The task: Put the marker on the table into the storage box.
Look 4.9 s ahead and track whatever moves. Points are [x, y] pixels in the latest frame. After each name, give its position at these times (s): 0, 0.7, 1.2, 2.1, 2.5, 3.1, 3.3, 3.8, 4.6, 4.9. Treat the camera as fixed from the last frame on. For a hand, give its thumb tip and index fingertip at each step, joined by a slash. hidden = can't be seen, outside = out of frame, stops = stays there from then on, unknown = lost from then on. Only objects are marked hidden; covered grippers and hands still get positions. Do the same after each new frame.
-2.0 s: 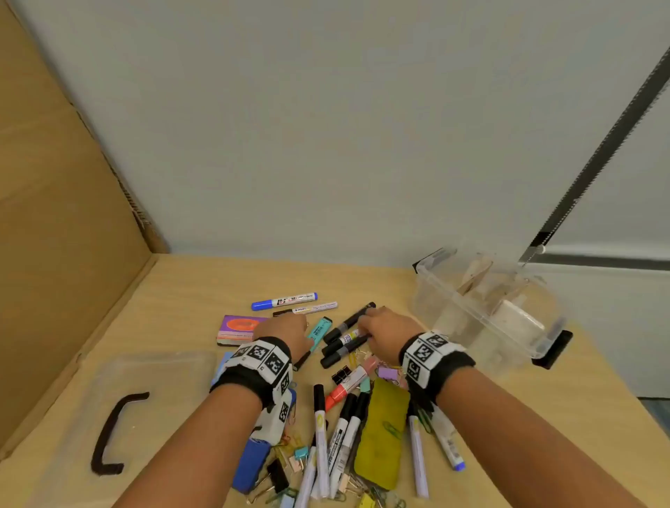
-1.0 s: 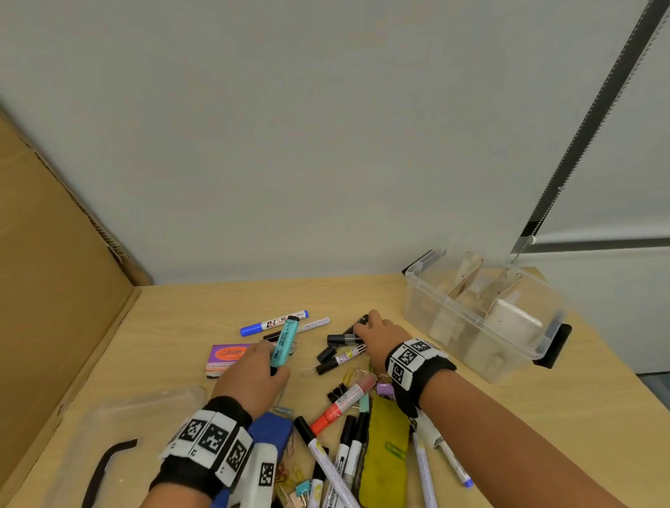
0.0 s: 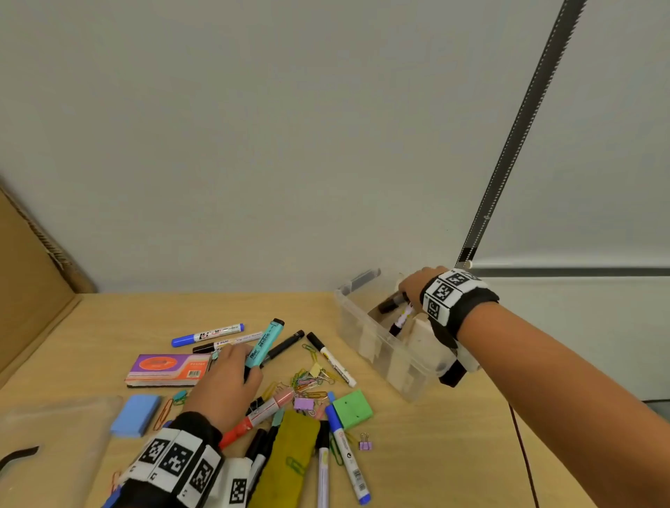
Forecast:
teal marker: [264, 345] [325, 344] [415, 307] [397, 329] stops
pair of black-capped markers: [396, 310] [395, 325] [395, 325] [395, 325] [395, 325] [395, 325] [395, 325] hidden hidden hidden
all-black marker: [283, 347] [283, 347] [283, 347] [283, 347] [282, 346] [270, 338] [272, 337] [285, 345] [410, 310] [404, 315]
slim white marker with black cap: [331, 358] [331, 358] [331, 358] [331, 358] [331, 358] [352, 319] [412, 272] [402, 321] hidden hidden
left hand: [258, 361]/[255, 345] [320, 358]/[322, 339] [404, 314]/[394, 314] [269, 353]/[272, 339] [256, 358]/[259, 354] [258, 360]/[258, 347] [262, 360]/[262, 343] [273, 365]/[279, 344] [393, 322]/[390, 313] [392, 323]/[386, 327]
right hand: [400, 326]/[410, 304] [452, 321]/[464, 303] [450, 328]/[471, 307] [447, 328]/[467, 309] [344, 341]/[340, 336] [353, 303]/[358, 307] [418, 249]/[420, 255] [399, 302]/[407, 303] [451, 334]/[470, 316] [450, 334]/[467, 315]

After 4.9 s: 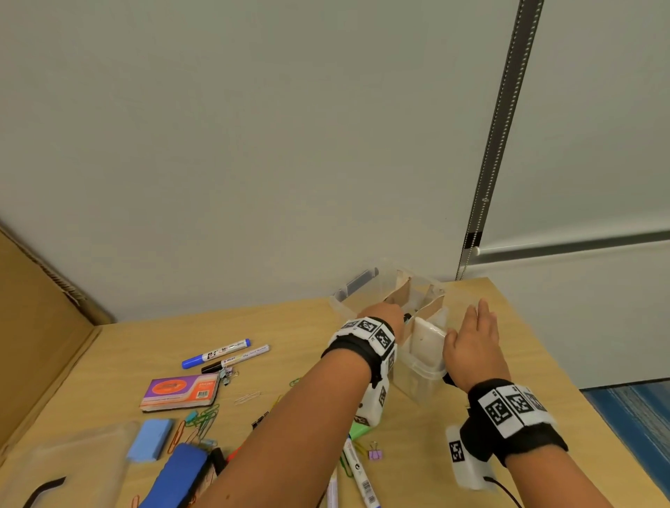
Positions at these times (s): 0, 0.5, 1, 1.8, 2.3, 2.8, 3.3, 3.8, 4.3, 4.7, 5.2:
white marker with blue cap: [359, 474] [359, 474] [356, 463] [395, 295] [392, 312] [403, 318] [403, 318] hidden hidden hidden hidden
lavender marker with black cap: [333, 490] [333, 490] outside [343, 449] [308, 391] [305, 367] [403, 302] [408, 316] hidden hidden hidden
left hand: [393, 325]/[389, 328] [320, 338]/[329, 330] [328, 462]/[341, 459] [336, 438]/[345, 429] [310, 405]/[311, 392] [306, 390]/[306, 380] [388, 315]/[388, 301] [393, 320]/[405, 308] [238, 388]/[249, 375] [193, 366]/[203, 346] [195, 360]/[208, 359]
right hand: [454, 331]/[473, 308] [448, 329]/[464, 303] [346, 465]/[361, 464] [397, 303]/[401, 299] [392, 300]/[398, 309] [414, 290]/[426, 285] [432, 331]/[461, 306] [430, 331]/[459, 304] [387, 340]/[388, 314] [248, 349]/[243, 339] [256, 365]/[256, 353]

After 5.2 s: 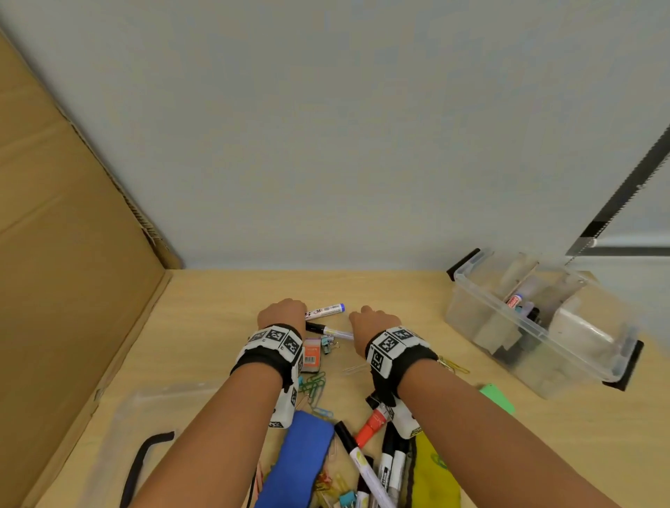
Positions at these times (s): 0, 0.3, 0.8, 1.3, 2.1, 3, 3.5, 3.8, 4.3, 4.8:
blue-capped whiteboard marker with orange label: [322, 311] [320, 313] [350, 312] [395, 331] [550, 283] [520, 305] stops
slim pale marker with black cap: [331, 332] [362, 324] [568, 272] [526, 307] hidden hidden hidden hidden hidden hidden
red marker: [372, 425] [372, 425] [372, 425] [372, 425] [372, 425] [372, 425] [372, 425] [382, 417] [416, 395] [589, 277]
lavender marker with black cap: [362, 464] [362, 464] [362, 464] [362, 464] [362, 464] [362, 464] [362, 464] [353, 479] [367, 454] [357, 352]
left hand: [293, 321]/[301, 321] [291, 320]/[293, 320] [329, 331]/[327, 322] [378, 351]/[376, 344] [537, 299]/[533, 284] [491, 318]/[503, 314] [350, 445]/[360, 435] [351, 451]/[363, 441] [356, 439]/[365, 431] [355, 376]/[356, 368]
right hand: [361, 335]/[356, 321] [377, 317]/[378, 314] [576, 265]/[576, 258] [529, 300]/[533, 293] [608, 332]/[628, 307] [610, 333]/[619, 304] [483, 384]/[458, 362] [420, 402]/[392, 381] [434, 390]/[427, 383] [599, 264]/[601, 253]

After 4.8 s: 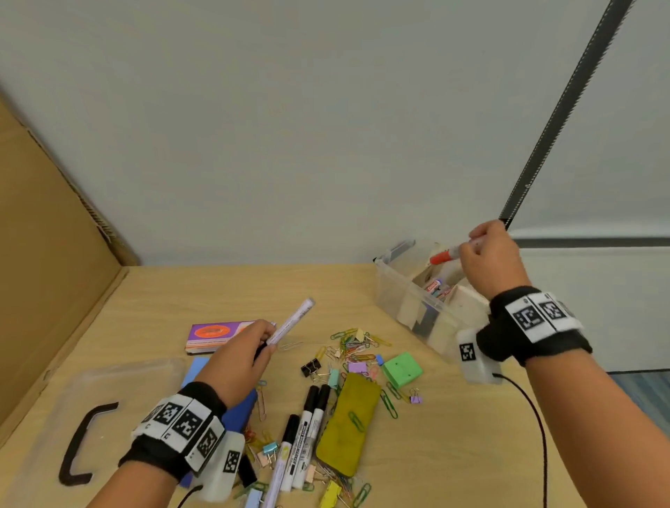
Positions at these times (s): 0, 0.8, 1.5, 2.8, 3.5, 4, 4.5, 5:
red marker: [456, 251] [443, 280] hidden [449, 290] hidden hidden hidden hidden
lavender marker with black cap: [286, 326] [293, 326] [454, 274] hidden hidden hidden hidden hidden
lavender marker with black cap: [281, 461] [281, 461] [281, 461] [281, 461] [257, 422] hidden hidden hidden
white marker with black cap: [312, 436] [312, 436] [312, 436] [312, 436] [311, 444] [333, 354] [363, 313] [458, 260]
white marker with black cap: [299, 437] [299, 437] [299, 437] [299, 437] [299, 437] [288, 434] [286, 405] [305, 357]
left hand: [277, 342]/[280, 336] [283, 348]/[287, 340] [443, 278]/[447, 273] [291, 412]/[285, 413] [274, 378]/[255, 386] [287, 390]/[281, 383] [291, 374]/[286, 368] [307, 327]/[309, 320]
right hand: [468, 242]/[472, 235] [460, 260]/[455, 261] [488, 302]/[508, 284] [355, 378]/[346, 380] [325, 406]/[310, 404] [353, 361]/[341, 349] [380, 325]/[373, 308] [470, 248]/[476, 233]

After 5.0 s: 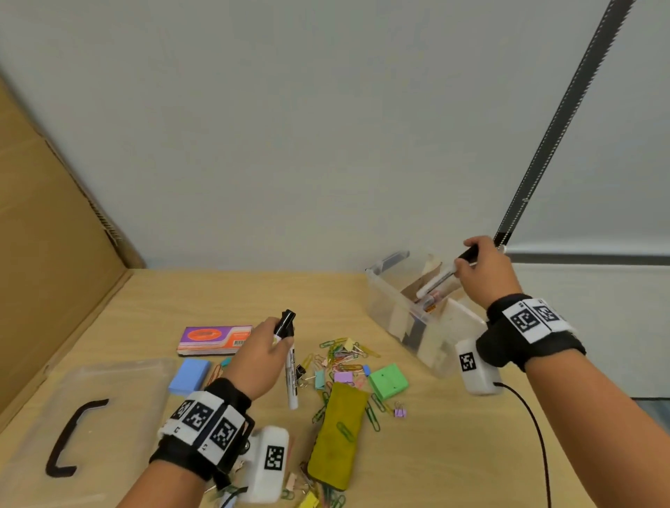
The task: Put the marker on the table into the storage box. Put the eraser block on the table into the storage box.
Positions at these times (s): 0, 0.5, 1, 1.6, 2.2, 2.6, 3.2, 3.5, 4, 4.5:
lavender marker with black cap: hidden hidden [335, 320] [317, 319] [410, 273] [441, 289] hidden hidden hidden hidden
white marker with black cap: [446, 271] [432, 284] [431, 289] hidden hidden hidden hidden hidden hidden hidden
white marker with black cap: [290, 362] [297, 362] [356, 350] [427, 286] hidden hidden hidden hidden hidden hidden
blue eraser block with dark felt: [208, 417] [208, 417] [208, 417] [208, 417] [208, 417] [208, 417] [208, 417] [208, 417] [212, 426] [224, 434]
yellow eraser block with dark felt: [338, 435] [338, 435] [338, 435] [338, 435] [338, 435] [338, 435] [338, 435] [338, 435] [338, 440] [317, 411]
left hand: [290, 332]/[294, 326] [301, 332]/[304, 324] [352, 326]/[359, 310] [322, 325]/[333, 320] [386, 280]/[394, 267] [430, 294]/[419, 299] [429, 306]/[432, 289] [336, 357]/[337, 342] [236, 419]/[219, 375] [236, 441]/[240, 388]
right hand: [459, 260]/[466, 245] [441, 269]/[437, 264] [370, 340]/[353, 318] [444, 278]/[423, 273] [467, 309]/[479, 292] [467, 310]/[476, 293] [468, 311]/[473, 295] [468, 317]/[472, 295] [359, 407]/[318, 389] [317, 428]/[314, 380]

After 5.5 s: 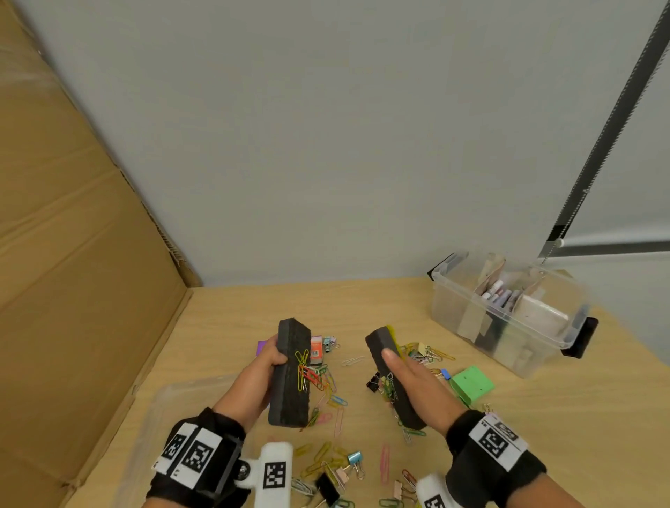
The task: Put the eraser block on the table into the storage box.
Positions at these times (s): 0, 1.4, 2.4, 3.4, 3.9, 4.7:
blue eraser block with dark felt: [291, 373] [313, 377] [304, 371] [327, 397] [325, 398] [299, 397]
yellow eraser block with dark felt: [394, 375] [363, 392] [356, 419] [358, 388] [347, 392] [322, 384]
left hand: [288, 357]/[303, 333] [301, 362]/[316, 345] [297, 355]/[309, 330] [328, 392]/[341, 350] [341, 387]/[342, 339] [309, 370]/[329, 360]
right hand: [386, 346]/[374, 352] [352, 413]/[349, 370] [351, 445]/[340, 392] [368, 347]/[350, 351] [349, 344]/[330, 347] [340, 378]/[335, 370]

